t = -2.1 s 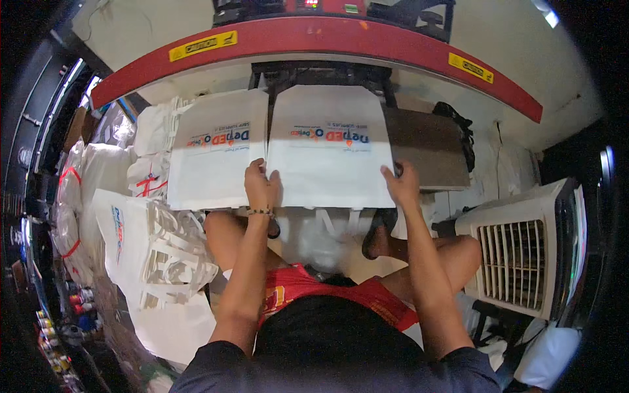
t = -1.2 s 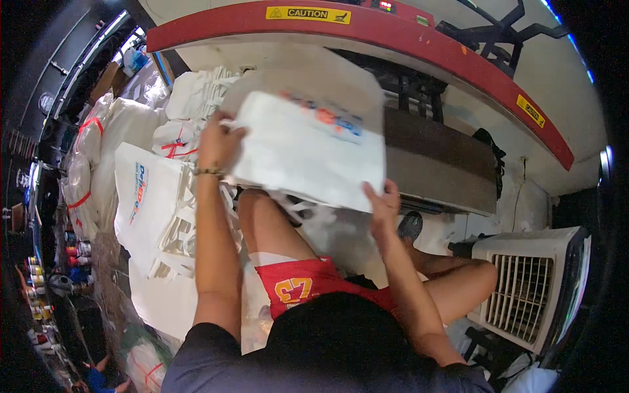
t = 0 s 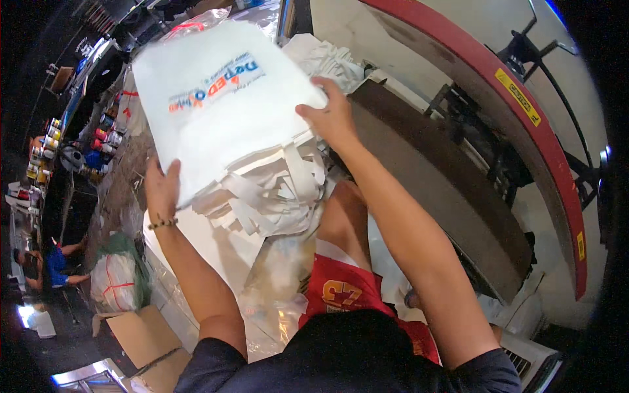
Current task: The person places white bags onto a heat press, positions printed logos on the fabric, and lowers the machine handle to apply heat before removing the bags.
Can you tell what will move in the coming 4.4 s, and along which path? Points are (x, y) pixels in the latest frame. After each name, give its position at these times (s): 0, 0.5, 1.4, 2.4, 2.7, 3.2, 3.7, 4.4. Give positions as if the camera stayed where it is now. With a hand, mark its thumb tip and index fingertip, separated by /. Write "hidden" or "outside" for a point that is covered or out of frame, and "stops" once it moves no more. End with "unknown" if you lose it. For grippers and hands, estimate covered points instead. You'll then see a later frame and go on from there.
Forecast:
white tote bag with printed logo: (224, 106) (226, 135) (259, 126) stops
white tote bag: (211, 246) (211, 246) (177, 248) (187, 252) (392, 214) (404, 201) (390, 136) (401, 138)
white tote bag: hidden hidden hidden hidden hidden (459, 251) (448, 240) (454, 239)
left hand: (176, 162)/(168, 155) (183, 230)/(169, 241) (198, 259)/(178, 272) (131, 293)/(102, 230) (393, 283)/(400, 208) (376, 147)/(366, 139) (370, 89)/(363, 80) (362, 176)/(383, 166)
right hand: (299, 109)/(313, 84) (301, 125)/(306, 107) (426, 255)/(427, 252) (354, 229)/(351, 210) (439, 265)/(423, 239) (474, 273)/(474, 272) (477, 279)/(475, 276) (487, 276)/(483, 273)

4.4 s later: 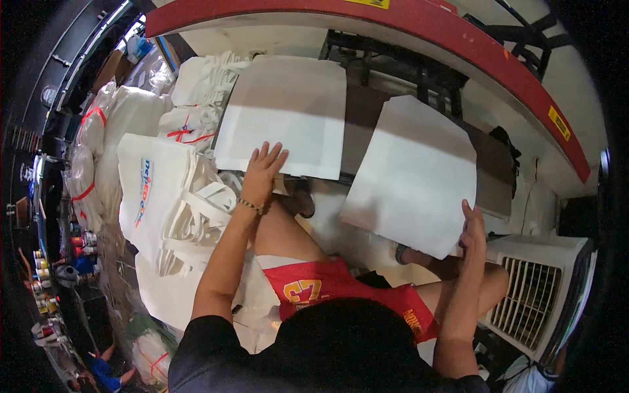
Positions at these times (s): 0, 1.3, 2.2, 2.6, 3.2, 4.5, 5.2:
white tote bag: (413, 177) (394, 167) (380, 138) (395, 136) stops
white tote bag: hidden (477, 190) (470, 168) (478, 165) (484, 168) stops
left hand: (274, 170)/(288, 150) (345, 143)/(339, 137) (345, 105)/(336, 98) (375, 198)/(398, 176) (302, 178)/(316, 146) (244, 180)/(226, 169) (205, 183)/(181, 155)
right hand: (466, 200)/(462, 197) (503, 196)/(500, 197) (505, 172)/(512, 171) (465, 161)/(478, 145) (446, 185)/(458, 157) (356, 243)/(358, 223) (368, 255)/(371, 240)

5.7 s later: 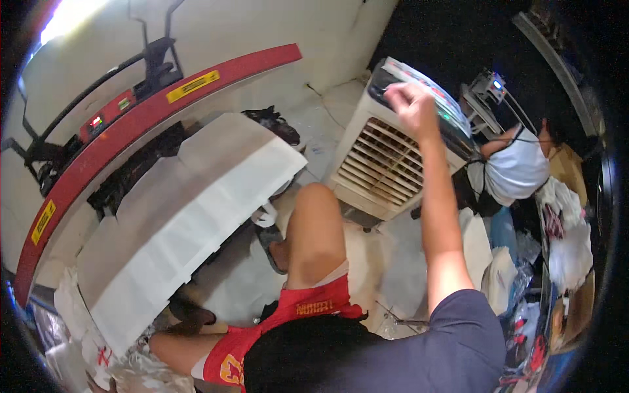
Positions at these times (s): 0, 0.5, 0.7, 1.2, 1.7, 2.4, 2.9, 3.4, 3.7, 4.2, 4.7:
clear logo transfer film: hidden hidden hidden hidden (262, 180) (183, 272) (112, 283) (107, 282) stops
clear logo transfer film: hidden hidden hidden hidden hidden hidden (198, 283) (204, 272) (192, 272) (193, 258) (201, 265)
bunch of clear logo transfer films: (425, 86) (418, 78) (416, 81) (424, 74) (257, 172) (206, 264) (203, 279) (208, 268) (197, 267) (213, 248) (209, 257)
left hand: (112, 373)/(83, 364) (223, 324)/(212, 304) (245, 323)/(234, 306) (239, 322)/(228, 307) (183, 232)/(226, 219) (180, 288)/(177, 288) (98, 278)/(93, 270) (123, 270)/(106, 269) (122, 269)/(111, 267) (188, 267)/(181, 263) (122, 271)/(104, 278)
right hand: (389, 95)/(391, 91) (430, 93)/(431, 89) (433, 102)/(435, 94) (442, 95)/(439, 88) (321, 169)/(308, 166) (209, 271)/(206, 269) (212, 282)/(210, 281) (223, 272)/(221, 271) (209, 269)/(207, 266) (210, 254)/(212, 252) (216, 261)/(216, 256)

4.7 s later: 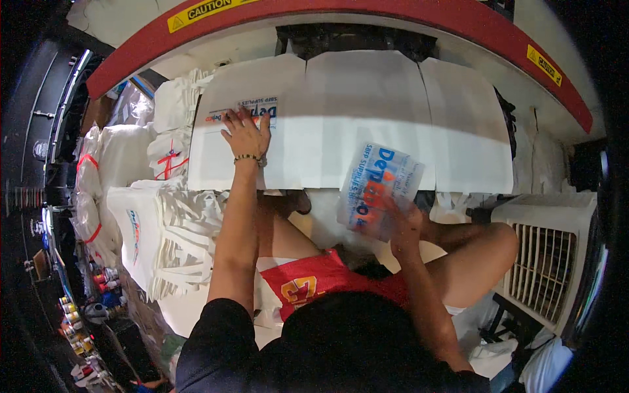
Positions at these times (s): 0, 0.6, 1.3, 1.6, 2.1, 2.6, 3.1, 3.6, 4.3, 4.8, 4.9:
clear logo transfer film: (374, 192) (361, 192) (397, 186) (389, 144) (372, 121) (369, 107) stops
clear logo transfer film: hidden hidden hidden (413, 194) (397, 189) (412, 208) (468, 154) (482, 124) (495, 129) stops
bunch of clear logo transfer films: (388, 194) (375, 193) (420, 196) (427, 199) (418, 196) (435, 212) (455, 211) (457, 201) (446, 207) (333, 286) (328, 306)
red heat press platen with black handle: (364, 8) (364, 8) (364, 8) (364, 8) (364, 8) (364, 8) (364, 8) (364, 8) (364, 8) (363, 17) (361, 61)
left hand: (268, 116)/(240, 107) (278, 112)/(252, 102) (385, 167)/(380, 159) (385, 134)/(381, 120) (368, 102)/(368, 97) (387, 119)/(378, 97) (461, 151)/(451, 148) (478, 125)/(477, 106) (513, 157)/(521, 149) (195, 37)/(205, 2) (184, 38)/outside
right hand: (388, 201)/(389, 193) (374, 205)/(374, 195) (407, 199)/(405, 192) (414, 198)/(411, 191) (408, 201)/(411, 192) (424, 228)/(428, 221) (452, 223)/(451, 218) (454, 218)/(453, 211) (435, 224)/(435, 213) (366, 285)/(360, 276) (360, 300)/(351, 293)

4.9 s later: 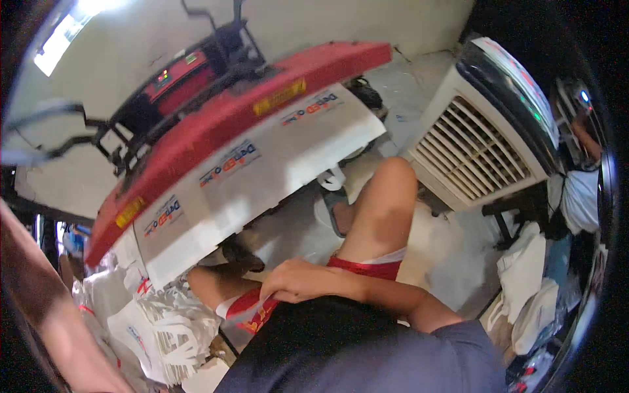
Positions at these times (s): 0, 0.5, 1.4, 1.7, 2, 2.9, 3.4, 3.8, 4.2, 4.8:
bunch of clear logo transfer films: (251, 312) (278, 340) (516, 52) (514, 71) stops
red heat press platen with black handle: (211, 138) (260, 169) (248, 170) stops
left hand: (87, 204)/(81, 188) (269, 273)/(260, 261) (270, 272)/(253, 260) (270, 275)/(261, 250) (196, 206)/(186, 199) (168, 192)/(158, 189) (169, 192)/(159, 192) (169, 192)/(161, 187) (170, 190)/(162, 187) (166, 193)/(157, 187)
right hand: (277, 298)/(267, 296) (301, 324)/(295, 321) (529, 63)/(524, 84) (503, 72)/(508, 95) (289, 248)/(293, 222) (271, 282)/(294, 256) (272, 282)/(294, 254) (275, 279)/(295, 253) stops

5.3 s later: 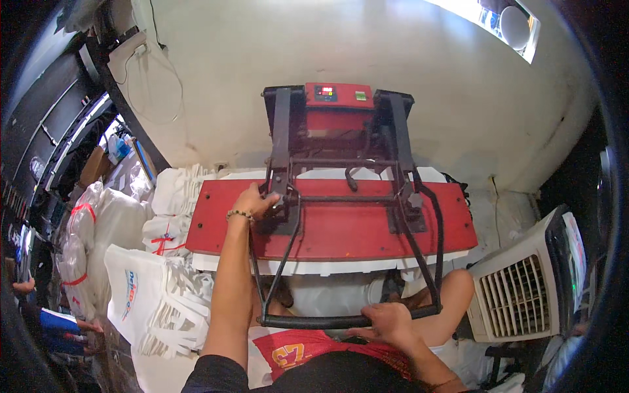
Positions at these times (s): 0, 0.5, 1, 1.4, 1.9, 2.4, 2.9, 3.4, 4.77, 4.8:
white tote bag: (447, 257) (447, 257) (447, 257) (447, 257) (447, 257) (447, 257) (447, 257) (426, 214) (435, 216) (434, 216)
clear logo transfer film: hidden hidden hidden (239, 216) (247, 216) (340, 295) hidden hidden hidden hidden
red heat press platen with black handle: (336, 220) (335, 216) (328, 206) (323, 142) (323, 139) (337, 132) stops
left hand: (279, 197)/(260, 190) (278, 197)/(266, 196) (198, 142)/(213, 151) (265, 247)/(262, 246) (217, 210)/(215, 202) (314, 290)/(315, 286) (301, 209)/(298, 202) (393, 205)/(388, 200) (431, 230)/(439, 225) (433, 224)/(441, 221)
right hand: (349, 333)/(372, 320) (346, 328)/(370, 318) (427, 222)/(484, 190) (446, 113)/(472, 85) (415, 137)/(423, 121) (391, 258)/(391, 257) (420, 221)/(421, 213) (443, 232)/(454, 218) (453, 237)/(461, 234) (452, 236)/(460, 232)

